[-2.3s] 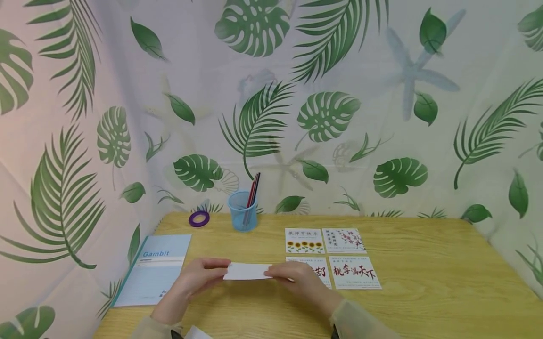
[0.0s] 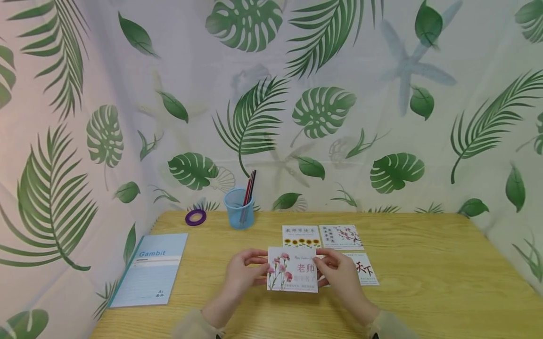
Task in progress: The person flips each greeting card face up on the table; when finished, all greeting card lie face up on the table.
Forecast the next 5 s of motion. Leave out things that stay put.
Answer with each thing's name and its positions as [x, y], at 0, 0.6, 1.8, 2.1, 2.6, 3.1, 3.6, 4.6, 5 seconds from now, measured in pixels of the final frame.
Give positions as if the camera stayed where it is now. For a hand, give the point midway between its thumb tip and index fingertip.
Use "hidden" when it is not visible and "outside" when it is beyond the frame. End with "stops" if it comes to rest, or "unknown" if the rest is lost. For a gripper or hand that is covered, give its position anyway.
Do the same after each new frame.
greeting card with pink carnations: [293, 269] [315, 282] [357, 298] [365, 304] [368, 311] stops
left hand: [278, 251] [298, 262] [336, 283] [342, 291] [347, 296] [347, 295] [344, 292] [304, 267] [282, 261]
right hand: [318, 249] [340, 263] [379, 276] [382, 282] [384, 290] [384, 289] [384, 288] [358, 272] [338, 266]

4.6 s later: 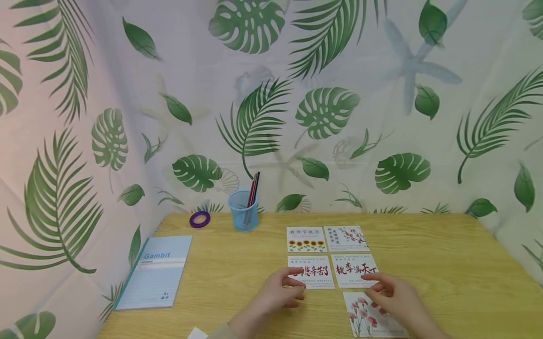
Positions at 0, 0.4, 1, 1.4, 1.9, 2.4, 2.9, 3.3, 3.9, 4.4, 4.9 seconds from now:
greeting card with red calligraphy: [198, 334] [198, 334] [198, 334] [198, 334] [198, 334] [198, 334] [198, 334] [198, 334] [198, 334] [206, 336] [213, 335]
left hand: [309, 269] [286, 262] [250, 261] [237, 267] [218, 279] [205, 292] [201, 300] [201, 301] [204, 307] stops
right hand: [363, 274] [343, 268] [322, 260] [301, 263] [272, 286] [256, 301] [245, 318] [241, 325] [240, 336] [242, 336] [247, 335]

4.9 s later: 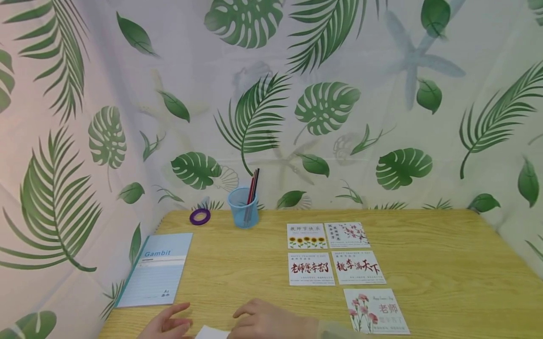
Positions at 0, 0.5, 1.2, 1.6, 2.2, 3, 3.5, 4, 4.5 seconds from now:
greeting card with red calligraphy: [213, 333] [219, 333] [222, 313] [227, 302] [232, 300] [258, 307] [283, 306] [308, 310] [318, 311]
left hand: [205, 302] [213, 300] [218, 287] [222, 293] [223, 283] [244, 284] [268, 287] [292, 291] [299, 293]
right hand: [247, 332] [249, 323] [257, 291] [262, 284] [266, 282] [288, 285] [311, 286] [335, 292] [342, 295]

